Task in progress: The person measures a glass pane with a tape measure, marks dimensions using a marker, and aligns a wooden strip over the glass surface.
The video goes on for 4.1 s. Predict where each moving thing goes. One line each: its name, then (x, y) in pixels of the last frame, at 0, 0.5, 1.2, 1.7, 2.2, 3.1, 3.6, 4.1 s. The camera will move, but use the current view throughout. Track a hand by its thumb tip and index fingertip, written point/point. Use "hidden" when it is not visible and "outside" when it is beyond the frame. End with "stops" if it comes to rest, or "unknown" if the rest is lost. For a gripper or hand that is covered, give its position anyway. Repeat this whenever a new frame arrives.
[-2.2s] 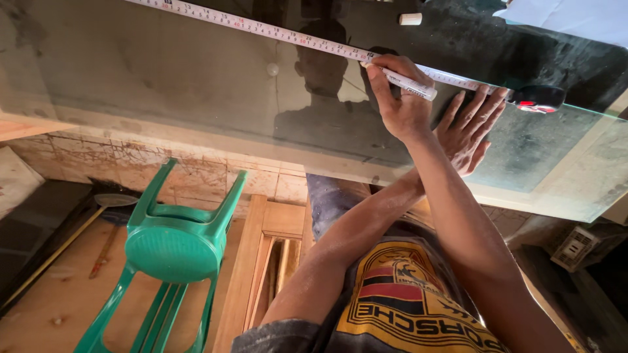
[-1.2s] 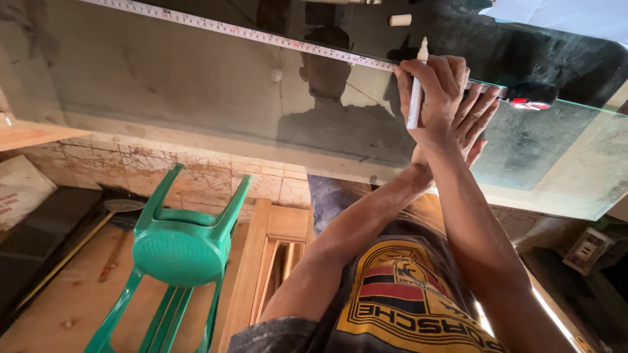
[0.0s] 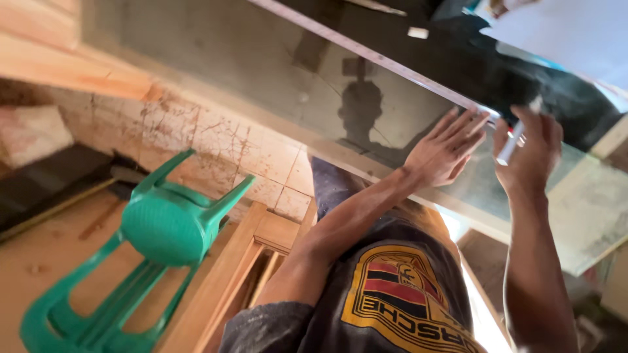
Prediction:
black and red tape measure: (514, 133) (501, 156) (457, 191) (453, 194) (448, 195) (463, 198) stops
white marker pen: (516, 135) (506, 160) (461, 198) (451, 200) (439, 210) (360, 171) stops
left hand: (469, 159)/(485, 132) (370, 72)/(385, 76) (348, 131)/(361, 133) (395, 188)/(396, 176) (407, 199)/(426, 176) (409, 217)/(420, 198) (408, 219)/(418, 202) (407, 219)/(416, 204)
right hand: (505, 126)/(514, 119) (491, 147)/(501, 144) (444, 185)/(454, 180) (441, 185)/(449, 181) (428, 193)/(439, 186) (338, 159)/(345, 151) stops

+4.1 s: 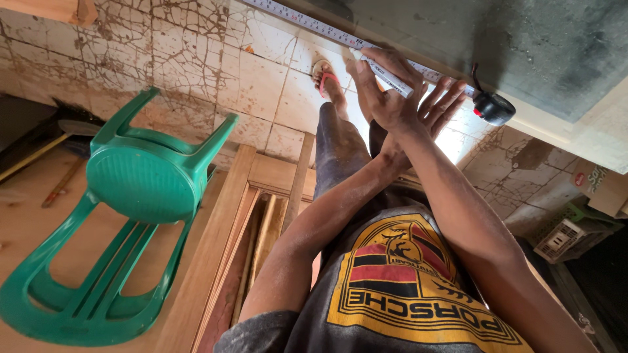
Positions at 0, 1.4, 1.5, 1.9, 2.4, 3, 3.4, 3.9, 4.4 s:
black and red tape measure: (494, 108) (491, 107) (491, 108) (494, 107) (481, 94) (344, 136) (309, 142) (285, 100) (288, 74)
white marker pen: (384, 73) (424, 83) (424, 83) (436, 89) (486, 103) (412, 163) (509, 147) (521, 147) (519, 162)
left hand: (425, 139)/(435, 121) (424, 147)/(430, 131) (424, 146)/(430, 129) (427, 135)/(439, 111) (422, 132)/(438, 102) (329, 124)/(343, 125) (326, 136)/(323, 142) (289, 89)/(283, 88) (295, 69)/(280, 66)
right hand: (360, 59)/(365, 48) (401, 69)/(413, 62) (400, 68)/(413, 62) (424, 78)/(428, 68) (469, 98)/(485, 83) (402, 141)/(407, 130) (506, 132)/(499, 119) (521, 130)/(503, 138) (522, 139)/(512, 143)

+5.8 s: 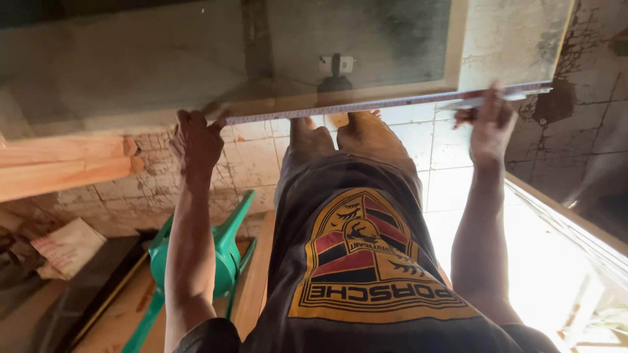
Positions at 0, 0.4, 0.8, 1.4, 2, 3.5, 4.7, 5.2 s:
black and red tape measure: (204, 129) (209, 131) (218, 130) (220, 126) (220, 126) (219, 126) (217, 126) (206, 137)
white marker pen: (483, 100) (361, 86) (316, 95) (325, 93) (325, 93) (325, 94) (405, 80) (371, 100)
left hand: (221, 120)/(206, 122) (232, 118)/(217, 123) (240, 118)/(227, 121) (245, 116)/(232, 120) (245, 117)/(230, 120) (244, 116)/(229, 120) (242, 118)/(228, 122) (229, 128)/(222, 128)
right hand: (492, 85)/(470, 97) (342, 88)/(341, 92) (295, 103)/(300, 101) (305, 103)/(310, 101) (303, 103)/(310, 102) (303, 105)/(309, 102) (378, 72)/(378, 75) (359, 76)/(364, 71)

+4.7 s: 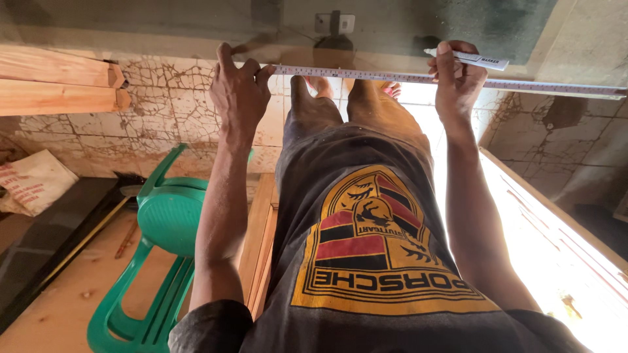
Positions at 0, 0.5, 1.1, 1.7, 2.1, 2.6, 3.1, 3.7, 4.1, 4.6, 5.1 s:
black and red tape measure: (245, 71) (247, 79) (245, 27) outside outside outside outside outside stops
white marker pen: (468, 59) (434, 74) outside outside outside outside outside outside outside outside outside
left hand: (274, 66)/(257, 68) (259, 76)/(250, 74) (255, 27)/(241, 36) outside outside outside outside outside outside outside outside
right hand: (442, 44)/(438, 47) (427, 44)/(437, 39) outside outside outside outside outside outside outside outside outside

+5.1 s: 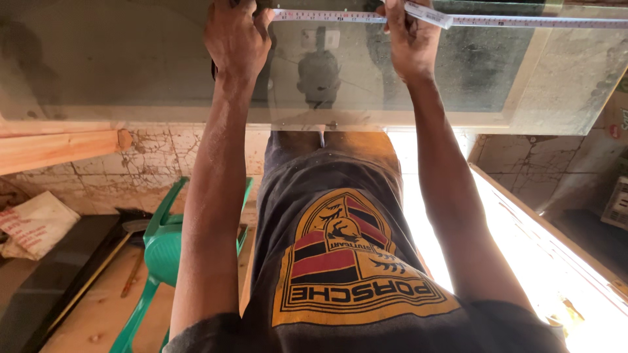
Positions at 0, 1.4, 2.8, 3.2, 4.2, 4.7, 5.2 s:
black and red tape measure: (251, 12) outside outside stops
white marker pen: (422, 13) (403, 249) (316, 130) (281, 161) outside outside outside
small white marker cap: outside outside (296, 77) (272, 136) (196, 18) outside outside
left hand: (272, 6)/outside outside (301, 77)/(312, 70) (270, 124)/(274, 118) outside (235, 7)/outside (204, 140)/(220, 134)
right hand: (389, 1)/outside (394, 211)/(395, 202) (329, 115)/(334, 102) (302, 158)/(292, 134) (262, 127)/(274, 112) (235, 197)/(242, 196) (222, 236)/(225, 235)

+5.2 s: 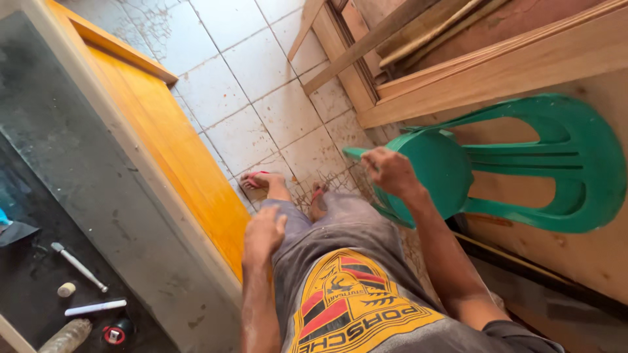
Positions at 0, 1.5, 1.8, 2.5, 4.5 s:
long wooden strip: (307, 22) outside outside (193, 129) (209, 193)
long glass pane: (88, 181) (88, 181) (88, 181) (88, 181) (164, 157)
left hand: (283, 216)/(276, 205) (276, 87)/(273, 94) (248, 26)/(252, 31) (156, 156)/(166, 150) (177, 194)/(183, 191)
right hand: (363, 161)/(365, 157) outside unknown

